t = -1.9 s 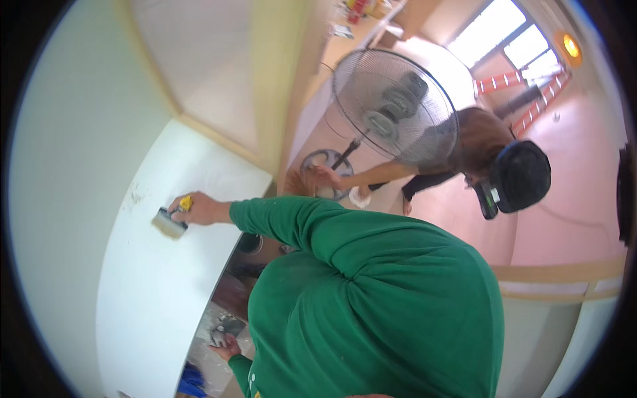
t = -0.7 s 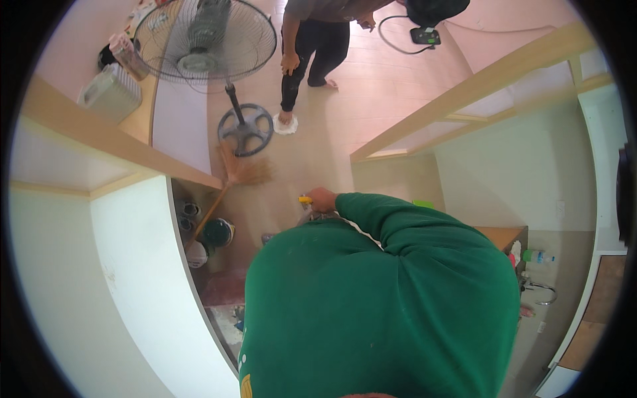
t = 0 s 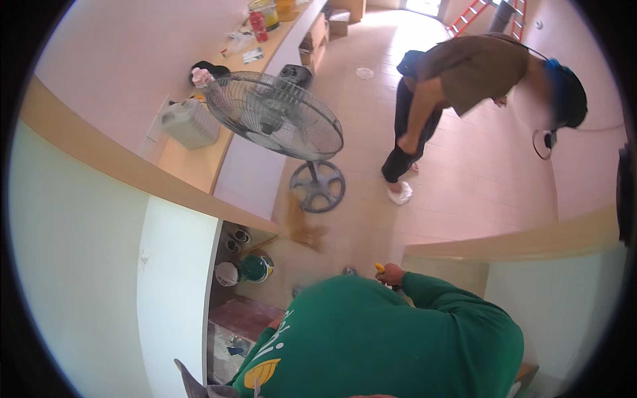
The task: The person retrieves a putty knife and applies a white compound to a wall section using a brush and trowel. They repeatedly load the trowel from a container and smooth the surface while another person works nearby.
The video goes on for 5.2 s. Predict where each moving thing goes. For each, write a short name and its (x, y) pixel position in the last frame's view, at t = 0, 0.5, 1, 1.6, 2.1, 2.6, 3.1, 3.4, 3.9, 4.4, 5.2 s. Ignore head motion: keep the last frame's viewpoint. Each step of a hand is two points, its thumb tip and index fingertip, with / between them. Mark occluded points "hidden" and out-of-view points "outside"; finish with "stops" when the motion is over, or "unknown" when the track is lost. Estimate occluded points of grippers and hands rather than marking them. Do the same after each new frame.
paintbrush with yellow-tipped handle: (381, 270) (384, 239) (364, 205) (334, 137) (390, 110) (378, 76) (361, 42) (326, 8) (317, 5) outside outside
black tool pouch: hidden outside outside outside outside outside outside outside outside outside (312, 21)
left hand: (293, 316)/(291, 313) (296, 272)/(297, 272) (314, 246)/(314, 249) (337, 209)/(335, 216) (330, 167)/(329, 175) (314, 93)/(311, 100) (315, 30)/(314, 32) (312, 27)/(310, 29) (309, 28)/(307, 33) (306, 9)/(296, 8) (322, 41)/(320, 44)
right hand: (376, 280)/(379, 280) (376, 243)/(381, 250) (364, 208)/(368, 208) (332, 138)/(338, 142) (381, 111)/(388, 115) (364, 70)/(368, 74) (350, 33)/(353, 37) outside/(321, 3) outside outside outside

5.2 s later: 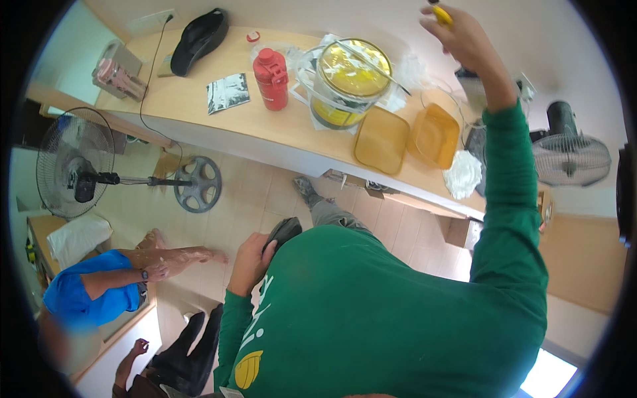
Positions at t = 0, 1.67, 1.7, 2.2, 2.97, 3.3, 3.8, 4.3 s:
paintbrush with yellow-tipped handle: (468, 76) (176, 3) (158, 25) (115, 248) (110, 226) (96, 190) (85, 146) (80, 133)
black tool pouch: (282, 235) (174, 232) (170, 233) (132, 285) (102, 243) (67, 213) (63, 165) (68, 136)
small blue-gray scraper blade: hidden (181, 22) (164, 46) (106, 265) hidden hidden (78, 143) hidden
left hand: (273, 244)/(270, 240) (178, 233)/(182, 237) (174, 234)/(178, 238) (137, 280)/(142, 286) (95, 252)/(96, 255) (69, 222)/(70, 227) (61, 172)/(60, 177) (65, 139)/(64, 142)
right hand: (416, 24)/(420, 21) (178, 16)/(173, 9) (162, 41)/(157, 33) (106, 265)/(108, 260) (112, 231)/(116, 226) (85, 197)/(91, 194) (79, 143)/(81, 141) (72, 134)/(77, 132)

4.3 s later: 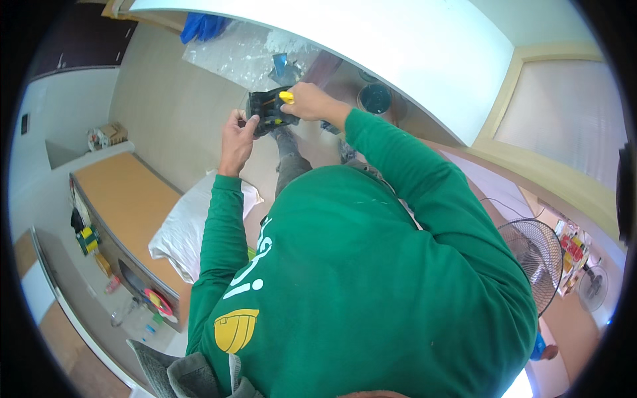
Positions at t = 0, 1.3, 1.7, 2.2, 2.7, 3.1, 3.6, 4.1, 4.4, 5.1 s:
paintbrush with yellow-tipped handle: (318, 117) (301, 94) (297, 101) (290, 90) (290, 97) (283, 93) (271, 84) (267, 58) (278, 93) (260, 95)
black tool pouch: (271, 109) (249, 58) (250, 61) (251, 55) (253, 58) (253, 55) (241, 56) (239, 52) (244, 55) (230, 62)
left hand: (256, 115)/(250, 121) (250, 61)/(251, 66) (241, 64)/(242, 66) (268, 77)/(258, 62) (261, 78)/(251, 63) (267, 77)/(256, 61) (225, 59)/(221, 65) (224, 56)/(215, 64) (229, 51)/(221, 62) (212, 64)/(215, 75)
right hand: (284, 108)/(295, 103) (281, 63)/(287, 74) (278, 75)/(286, 86) (268, 70)/(275, 79) (276, 73)/(279, 79) (269, 68)/(272, 77) (254, 60)/(254, 63) (254, 51)/(258, 57) (267, 65)/(273, 70) (248, 71)/(250, 77)

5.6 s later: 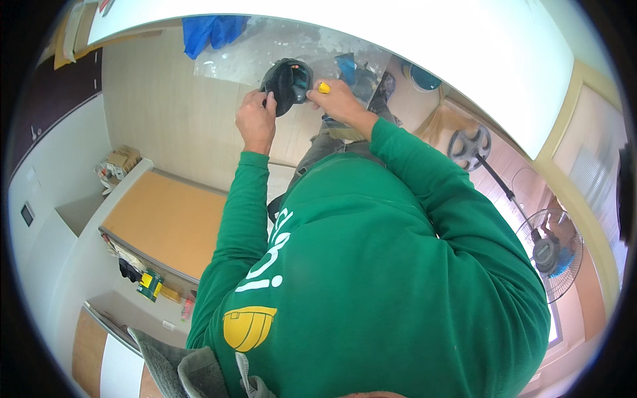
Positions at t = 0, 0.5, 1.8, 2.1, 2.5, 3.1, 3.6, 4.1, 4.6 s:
paintbrush with yellow-tipped handle: (335, 120) (345, 89) (352, 115) (413, 152) (400, 206) (394, 226) (409, 234) (426, 258) (453, 273)
black tool pouch: (287, 85) (295, 73) (299, 77) (301, 76) (301, 76) hidden hidden hidden hidden
wide dark scraper blade: (364, 80) (364, 80) (364, 80) (364, 80) (390, 137) (454, 224) (450, 246) (478, 243) (519, 237)
left hand: (271, 94)/(265, 96) (302, 92)/(298, 94) (327, 80)/(319, 73) (325, 77)/(316, 70) (383, 131)/(377, 128) (466, 227)/(467, 221) (457, 249)/(453, 242) (492, 243)/(488, 239) (531, 240)/(524, 240)
right hand: (309, 94)/(314, 98) (319, 88)/(322, 92) (364, 94)/(366, 94) (408, 148)/(408, 147) (396, 207)/(392, 209) (394, 225)/(392, 219) (413, 232)/(407, 228) (442, 250)/(440, 248) (468, 268)/(460, 264)

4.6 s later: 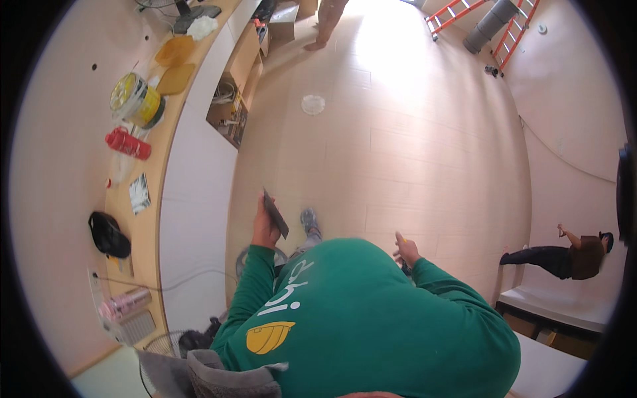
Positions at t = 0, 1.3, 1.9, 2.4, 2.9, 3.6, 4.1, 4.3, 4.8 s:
paintbrush with yellow-tipped handle: (405, 266) outside outside outside outside (236, 87) (284, 263) (291, 301) (287, 339)
wide dark scraper blade: (276, 214) hidden hidden hidden (289, 100) (283, 121) (344, 261) (370, 272) (364, 334)
metal putty knife with white compound: hidden outside outside outside outside (224, 126) (327, 303) (366, 326) (335, 376)
left hand: (258, 195)/(274, 196) (224, 104)/(228, 116) (225, 71)/(230, 84) (233, 69)/(239, 82) (275, 102)/(285, 106) (253, 142)/(246, 139) (352, 291)/(339, 285) (381, 308)/(368, 305) (361, 364)/(352, 360)
right hand: (396, 232)/(394, 244) outside outside outside outside (209, 111)/(209, 111) (291, 299)/(290, 295) (300, 333)/(300, 328) (297, 353)/(294, 340)

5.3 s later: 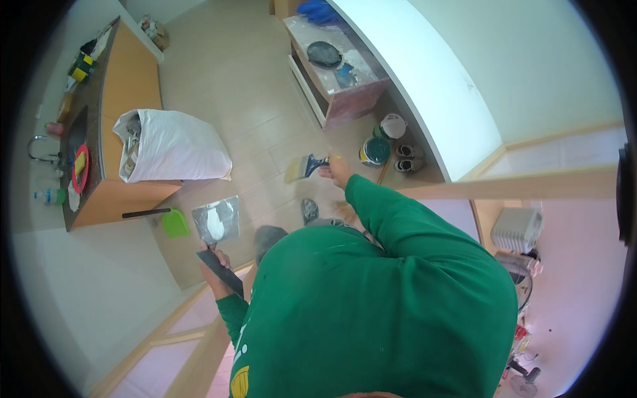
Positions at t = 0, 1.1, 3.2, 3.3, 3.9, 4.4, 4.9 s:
paintbrush with yellow-tipped handle: (309, 166) (306, 19) hidden hidden hidden hidden hidden
wide dark scraper blade: (222, 273) (193, 90) (145, 133) (146, 133) (133, 119) (125, 114) (127, 134)
metal putty knife with white compound: (216, 221) (175, 55) (110, 137) (111, 138) (106, 129) (116, 122) (109, 138)
left hand: (199, 245)/(210, 240) (168, 84)/(177, 82) (128, 153)/(132, 149) (129, 153)/(133, 149) (122, 140)/(124, 143) (130, 122)/(132, 126) (119, 157)/(123, 150)
right hand: (326, 150)/(322, 158) (235, 81)/(230, 78) (140, 127)/(145, 126) (140, 127)/(146, 126) (126, 115)/(132, 119) (121, 112)/(127, 116) (127, 128)/(126, 130)

